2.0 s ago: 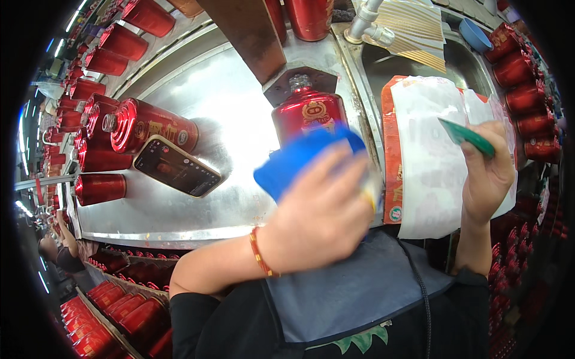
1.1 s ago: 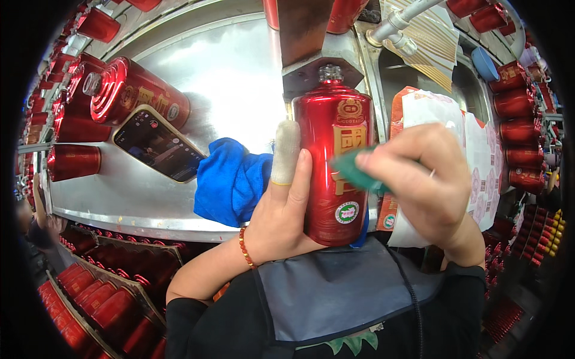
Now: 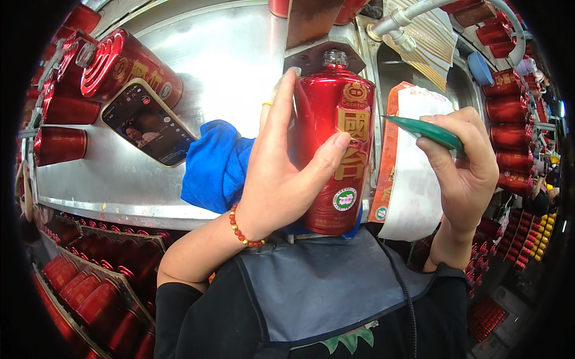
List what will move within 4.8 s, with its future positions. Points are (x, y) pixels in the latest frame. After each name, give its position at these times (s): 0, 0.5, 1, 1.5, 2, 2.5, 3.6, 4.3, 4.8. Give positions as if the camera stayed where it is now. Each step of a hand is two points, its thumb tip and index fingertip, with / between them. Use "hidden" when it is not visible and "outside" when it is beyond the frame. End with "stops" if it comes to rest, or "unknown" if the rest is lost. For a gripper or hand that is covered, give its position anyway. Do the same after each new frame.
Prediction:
green plastic scraper: (424, 131) (415, 131) (395, 130) (392, 117) (383, 127) (369, 195) (359, 158) (393, 129) (386, 127)
left hand: (341, 143)/(292, 81) (331, 136)/(292, 78) (334, 137)/(292, 75) (318, 135)/(295, 71) (309, 128)/(296, 70) (319, 144)/(291, 79) (340, 223)/(306, 124) stops
right hand: (413, 139)/(423, 120) (406, 141)/(414, 121) (388, 138)/(393, 113) (386, 131)/(381, 106) (383, 133)/(378, 107) (386, 201)/(375, 178) (383, 162)/(366, 143) (395, 133)/(391, 108) (386, 136)/(381, 112)

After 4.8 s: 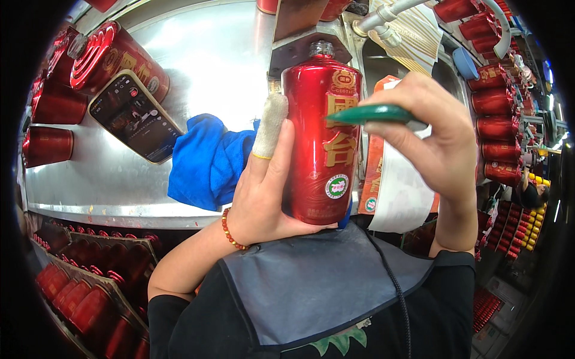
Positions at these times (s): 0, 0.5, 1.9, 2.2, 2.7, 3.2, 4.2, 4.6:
red bottle with gold lettering: (322, 139) (321, 140) (315, 131) (310, 134) (309, 139) (315, 140) stops
green plastic scraper: (373, 115) (355, 162) (390, 163) (401, 155) (336, 183) (356, 157) (353, 122) (394, 89)
left hand: (330, 219)/(289, 115) (328, 221)/(283, 113) (324, 218)/(333, 163) (325, 220)/(332, 175) (317, 221)/(279, 128) (317, 217)/(285, 127) (321, 222)/(289, 129) (329, 239)/(307, 143)
right hand: (374, 124)/(368, 100) (373, 186)/(361, 161) (388, 171)/(399, 147) (392, 162)/(404, 140) (360, 192)/(349, 170) (367, 161)/(361, 138) (372, 131)/(363, 102) (391, 95)/(398, 78)

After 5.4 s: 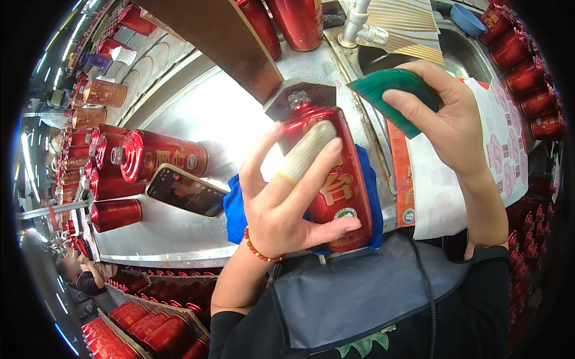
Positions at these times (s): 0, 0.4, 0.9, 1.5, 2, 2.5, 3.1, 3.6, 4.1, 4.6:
red bottle with gold lettering: (329, 172) (326, 179) (329, 172) (330, 170) (333, 168) (330, 166) (316, 167) (312, 168) (312, 168) (325, 170)
green plastic scraper: (394, 95) (371, 132) (346, 268) (377, 233) (365, 231) (397, 238) (516, 138) (511, 147) (488, 91) (478, 151)
pink decal: (495, 153) (495, 153) (495, 153) (495, 153) (495, 153) (495, 153) (495, 153) (492, 147) (476, 100) (436, 143)
left hand: (361, 218)/(329, 147) (296, 218)/(276, 141) (356, 257)/(286, 171) (355, 224)/(289, 163) (359, 218)/(298, 167) (346, 226)/(290, 173) (332, 228)/(291, 190) (325, 222)/(286, 190) (326, 225)/(278, 189) (352, 229)/(291, 178)
right hand: (388, 95)/(385, 80) (367, 132)/(365, 109) (373, 245)/(356, 245) (385, 254)/(372, 248) (375, 252)/(357, 241) (393, 250)/(392, 226) (503, 110)/(503, 118) (493, 134)/(498, 114) (466, 83)/(466, 79) (462, 115)/(460, 110)

